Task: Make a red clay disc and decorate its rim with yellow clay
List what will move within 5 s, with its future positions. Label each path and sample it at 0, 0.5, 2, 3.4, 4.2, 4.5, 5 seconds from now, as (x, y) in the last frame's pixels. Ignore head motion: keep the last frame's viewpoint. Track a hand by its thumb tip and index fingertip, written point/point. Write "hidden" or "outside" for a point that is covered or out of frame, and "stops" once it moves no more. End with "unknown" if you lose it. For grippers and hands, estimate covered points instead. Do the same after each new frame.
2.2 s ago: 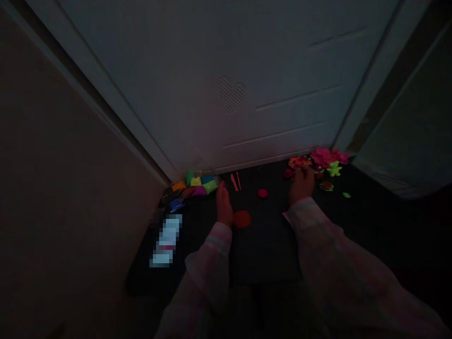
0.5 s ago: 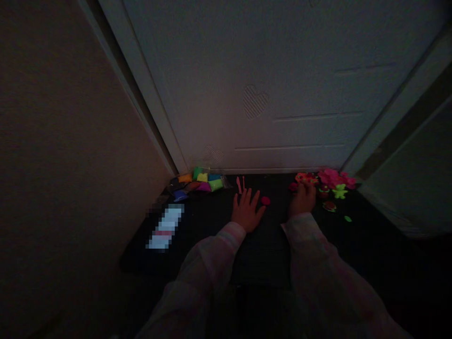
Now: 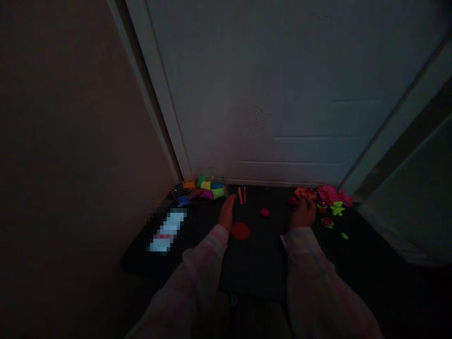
red clay disc: (240, 231) (241, 228) (230, 230) (237, 229) stops
left hand: (235, 197)/(239, 192) (242, 228)/(242, 223) (230, 201)/(232, 196) (233, 229)/(234, 218) (208, 194)/(207, 193) (210, 185)/(210, 193) (215, 188)/(214, 180)
right hand: (302, 198)/(302, 196) (303, 198)/(302, 195) (302, 197)/(301, 194) (298, 200)/(298, 197) (239, 224)/(236, 222) (242, 219)/(244, 225) (245, 216)/(249, 227)

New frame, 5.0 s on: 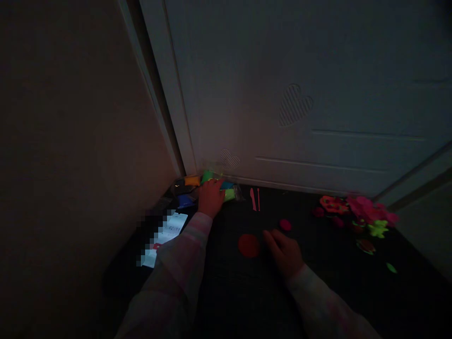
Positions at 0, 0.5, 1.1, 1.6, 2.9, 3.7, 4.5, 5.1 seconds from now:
bag of yellow clay: (212, 184) (212, 184) (212, 184) (212, 184) (218, 173) (249, 218) (250, 218) (252, 209)
bag of light green clay: (229, 195) (229, 195) (229, 195) (201, 177) (230, 192) stops
right hand: (264, 234)/(267, 248) (282, 222)/(281, 220) (291, 218)/(289, 216) (293, 218)/(290, 215) (291, 218)/(288, 215) (259, 222)/(259, 225) (262, 228)/(258, 223) (264, 223)/(262, 222)

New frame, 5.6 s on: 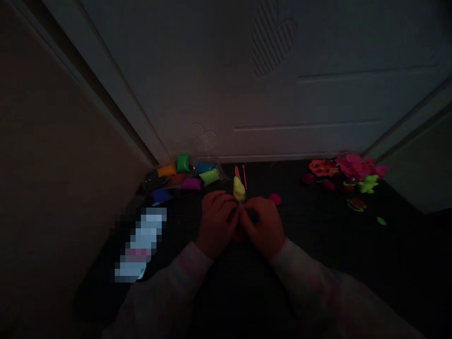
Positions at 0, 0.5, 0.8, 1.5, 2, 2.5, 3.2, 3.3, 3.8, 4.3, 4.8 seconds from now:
bag of yellow clay: (239, 192) (239, 196) (242, 201) (244, 203) (246, 205) (248, 209) (240, 205) (240, 207) (241, 216) (242, 217) (242, 224)
left hand: (237, 210)/(237, 209) (230, 202)/(230, 201) (232, 203)/(223, 201) (237, 214)/(240, 204) (238, 218)/(241, 206) (239, 221)/(243, 209) (239, 216)/(238, 205) (239, 218)/(238, 206) (234, 220)/(239, 218) (234, 214)/(236, 224) (238, 223)/(241, 227)
right hand: (243, 211)/(243, 212) (248, 207)/(248, 192) (247, 202)/(244, 197) (249, 205)/(248, 201) (246, 209)/(245, 201) (247, 210)/(246, 204) (242, 215)/(240, 203) (242, 218)/(238, 205) (244, 221)/(239, 217) (246, 215)/(236, 216) (246, 225)/(246, 228)

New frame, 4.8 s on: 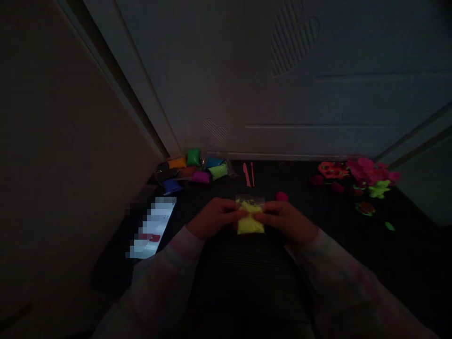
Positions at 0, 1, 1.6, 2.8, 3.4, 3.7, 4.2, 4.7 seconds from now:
bag of yellow clay: (250, 217) (251, 217) (247, 214) (246, 216) (242, 208) (239, 207) (226, 192) (231, 195)
small piece of yellow clay: hidden hidden hidden hidden (255, 202) (273, 188) (258, 203) (256, 200)
left hand: (246, 215)/(249, 220) (248, 214)/(250, 215) (246, 212)/(243, 212) (250, 213)/(251, 209) (246, 204)/(248, 206) (245, 203)/(246, 205) (236, 196)/(232, 186) (242, 203)/(239, 189)
right hand: (254, 218)/(253, 221) (251, 217)/(257, 220) (251, 216)/(249, 216) (260, 206)/(255, 195) (261, 200)/(260, 198) (282, 184)/(279, 184) (260, 201)/(258, 197) (255, 205)/(253, 196)

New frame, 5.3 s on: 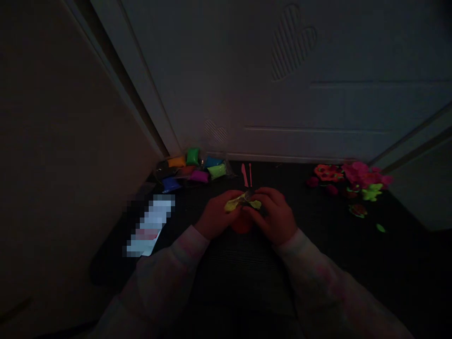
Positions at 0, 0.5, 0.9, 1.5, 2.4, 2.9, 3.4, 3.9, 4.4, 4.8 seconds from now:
bag of yellow clay: (237, 202) (237, 205) (238, 204) (239, 208) (241, 213) (241, 202) (239, 199) (238, 200) stops
left hand: (242, 209)/(245, 195) (245, 212)/(248, 195) (248, 218)/(249, 203) (251, 222)/(251, 209) (246, 210)/(252, 209) (244, 204)/(250, 193) (244, 207)/(245, 191) (245, 210)/(244, 192) stops
right hand: (248, 210)/(250, 200) (248, 207)/(246, 201) (255, 210)/(252, 209) (254, 208)/(249, 199) (251, 207)/(248, 198) (254, 205)/(255, 203) (253, 206)/(257, 204) (253, 206)/(254, 205) (251, 210)/(247, 207) (249, 213)/(253, 211)

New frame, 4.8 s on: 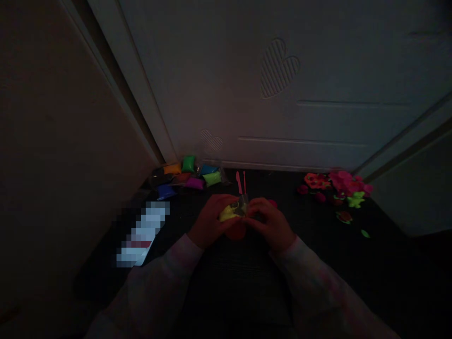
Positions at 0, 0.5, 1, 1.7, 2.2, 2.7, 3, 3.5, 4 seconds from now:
bag of yellow clay: (233, 210) (234, 208) (236, 208) (238, 223) (241, 223) (239, 223) (240, 218) (243, 210) (240, 217)
left hand: (239, 220)/(239, 201) (236, 218)/(237, 196) (239, 222)/(237, 194) (234, 209)/(235, 206) (236, 214)/(236, 216) (239, 218)/(241, 217) (233, 212)/(233, 212) (240, 219)/(243, 211) (240, 218)/(241, 213)
right hand: (243, 220)/(247, 218) (243, 220)/(243, 214) (247, 213)/(242, 214) (245, 214)/(246, 204) (247, 211)/(247, 211) (245, 217)/(241, 218) (248, 211)/(244, 209) (255, 205)/(253, 202) (250, 208)/(246, 209)

